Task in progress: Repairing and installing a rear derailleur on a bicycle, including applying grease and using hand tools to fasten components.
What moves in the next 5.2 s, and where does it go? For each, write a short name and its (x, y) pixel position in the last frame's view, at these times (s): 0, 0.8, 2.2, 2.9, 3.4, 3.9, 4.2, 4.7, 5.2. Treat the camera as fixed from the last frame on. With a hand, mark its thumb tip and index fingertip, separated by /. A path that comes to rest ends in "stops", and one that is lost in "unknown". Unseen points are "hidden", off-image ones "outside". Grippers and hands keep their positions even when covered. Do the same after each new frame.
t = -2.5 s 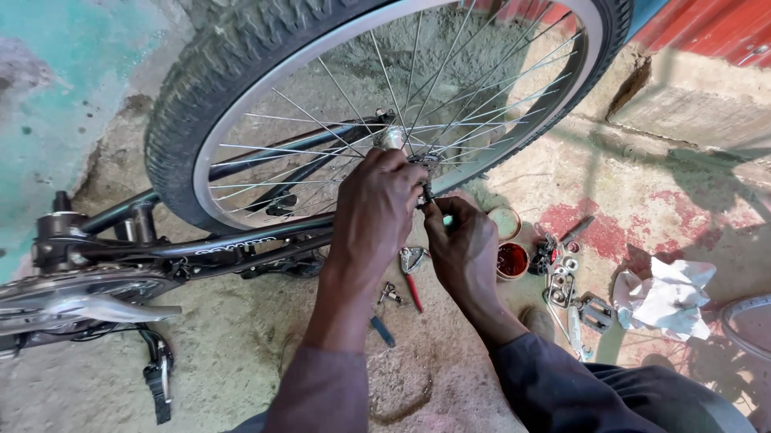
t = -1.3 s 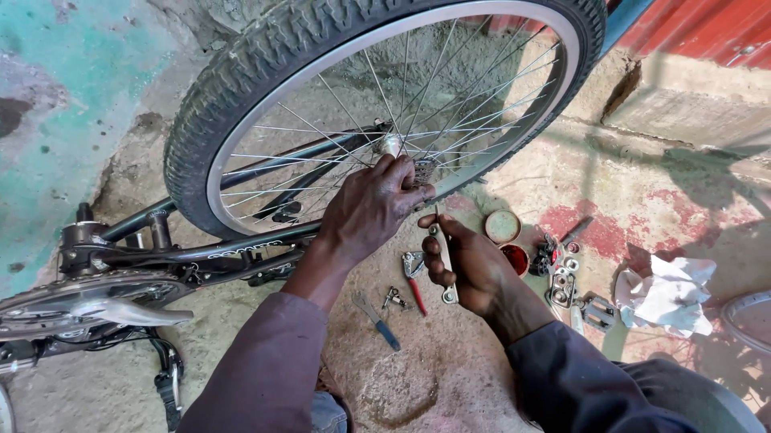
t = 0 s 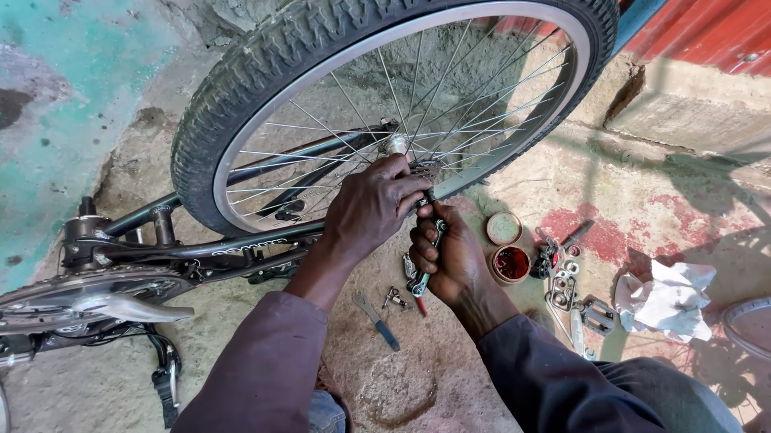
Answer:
silver folding hex multi-tool: (429, 256) (442, 230) (437, 256) (437, 258) (439, 218) (463, 237) (478, 249) (478, 248) (437, 209)
right hand: (437, 205)/(426, 211) (433, 202)/(435, 221) (442, 204)/(437, 214) (442, 207)/(442, 216) (437, 216)/(426, 227) (435, 215)/(439, 212) (435, 210)/(440, 212) (435, 207)/(439, 215) (435, 202)/(423, 220)

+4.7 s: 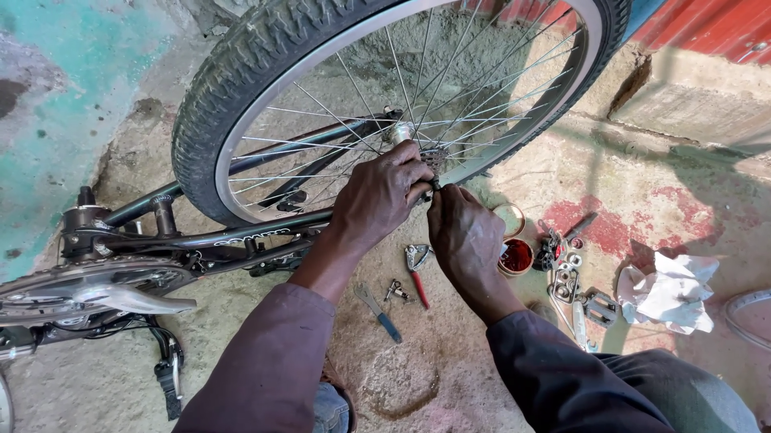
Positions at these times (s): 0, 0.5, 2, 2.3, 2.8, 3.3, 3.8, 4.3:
silver folding hex multi-tool: (482, 238) (441, 199) (440, 205) (440, 201) (440, 205) (440, 209) (438, 252) (436, 246)
left hand: (424, 185)/(424, 183) (424, 184)/(423, 183) (425, 180)/(431, 172) (427, 184)/(428, 161) (428, 185)/(423, 182) stops
right hand: (438, 197)/(443, 205) (438, 192)/(426, 210) (441, 203)/(427, 218) (442, 199)/(426, 211) (437, 195)/(441, 209) (443, 206)/(423, 220) (448, 207)/(434, 218) (448, 199)/(445, 211)

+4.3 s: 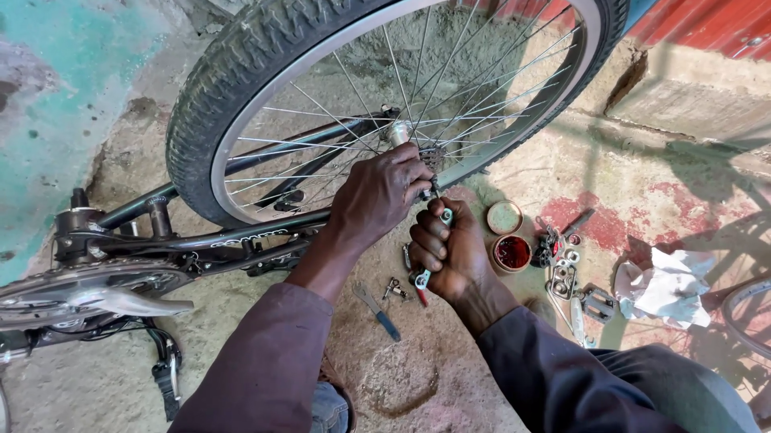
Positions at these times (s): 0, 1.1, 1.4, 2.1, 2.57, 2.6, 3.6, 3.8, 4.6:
silver folding hex multi-tool: (434, 247) (438, 211) (439, 202) (431, 244) (426, 243) (425, 243) (429, 248) (439, 233) (430, 241)
right hand: (445, 200)/(442, 212) (436, 194)/(437, 210) (440, 190)/(423, 213) (441, 189)/(432, 207) (440, 188)/(427, 208) (439, 188)/(426, 208) (445, 197)/(442, 209) (443, 202)/(429, 217) (440, 189)/(428, 210)

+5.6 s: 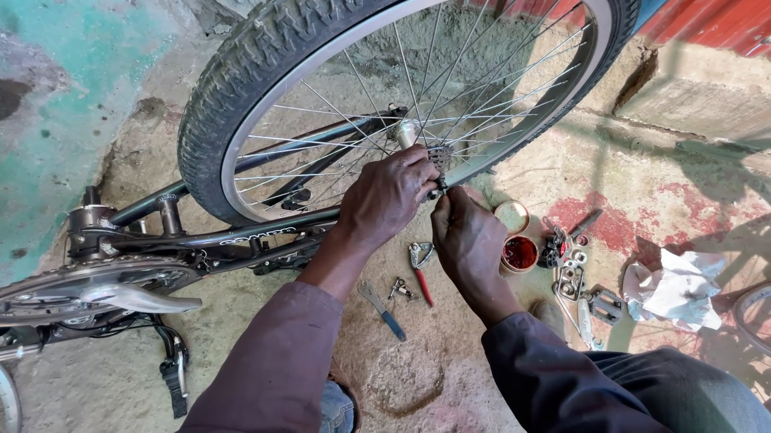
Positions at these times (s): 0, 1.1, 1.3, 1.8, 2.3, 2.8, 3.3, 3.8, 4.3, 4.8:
silver folding hex multi-tool: hidden (444, 235) (437, 246) (444, 205) (438, 223) (433, 242) (473, 219) (413, 237) (382, 247) (466, 266)
left hand: (431, 184)/(426, 186) (433, 183)/(426, 185) (431, 184)/(425, 186) (430, 183)/(424, 184) (432, 183)/(426, 184) (431, 181)/(425, 181) (428, 187)/(427, 179) (396, 234)/(392, 251) (384, 260)/(391, 252) (484, 260)/(474, 275)
right hand: (444, 200)/(447, 209) (449, 202)/(430, 216) (449, 197)/(439, 207) (449, 201)/(429, 216) (445, 195)/(441, 210) (445, 195)/(443, 209) (468, 201)/(456, 206) (434, 189)/(405, 194) (379, 244)/(384, 236) (503, 249)/(529, 227)

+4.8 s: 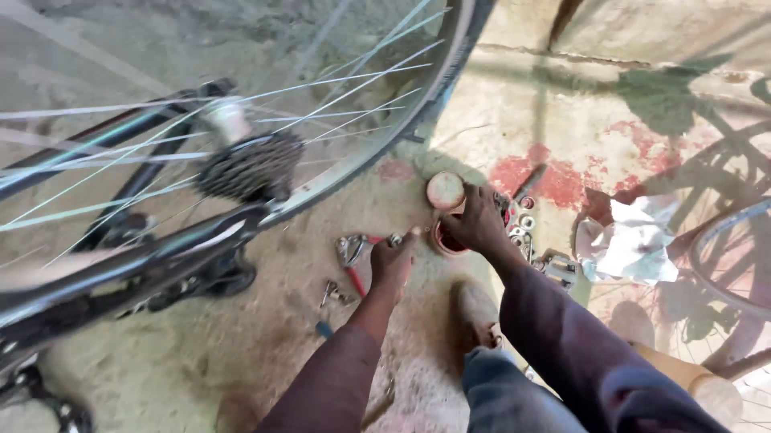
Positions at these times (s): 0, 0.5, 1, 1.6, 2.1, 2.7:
silver folding hex multi-tool: (396, 243) (416, 246) (415, 250) (412, 247) (453, 260) (471, 254)
small round tub of red grease: (449, 237) (449, 237) (449, 237) (449, 237) (495, 229) hidden
round tan tub lid: (446, 190) (467, 172) (491, 159) (456, 195) (521, 205) hidden
left hand: (416, 233)/(407, 252) (419, 228)/(423, 230) (415, 231)/(417, 232) (411, 227)/(412, 227) (460, 234)/(462, 229) (489, 240)/(497, 237)
right hand: (438, 214)/(466, 182) (468, 168)/(466, 161) (483, 187)/(486, 173) (421, 220)/(434, 187) (482, 231)/(503, 206) (590, 227)/(639, 201)

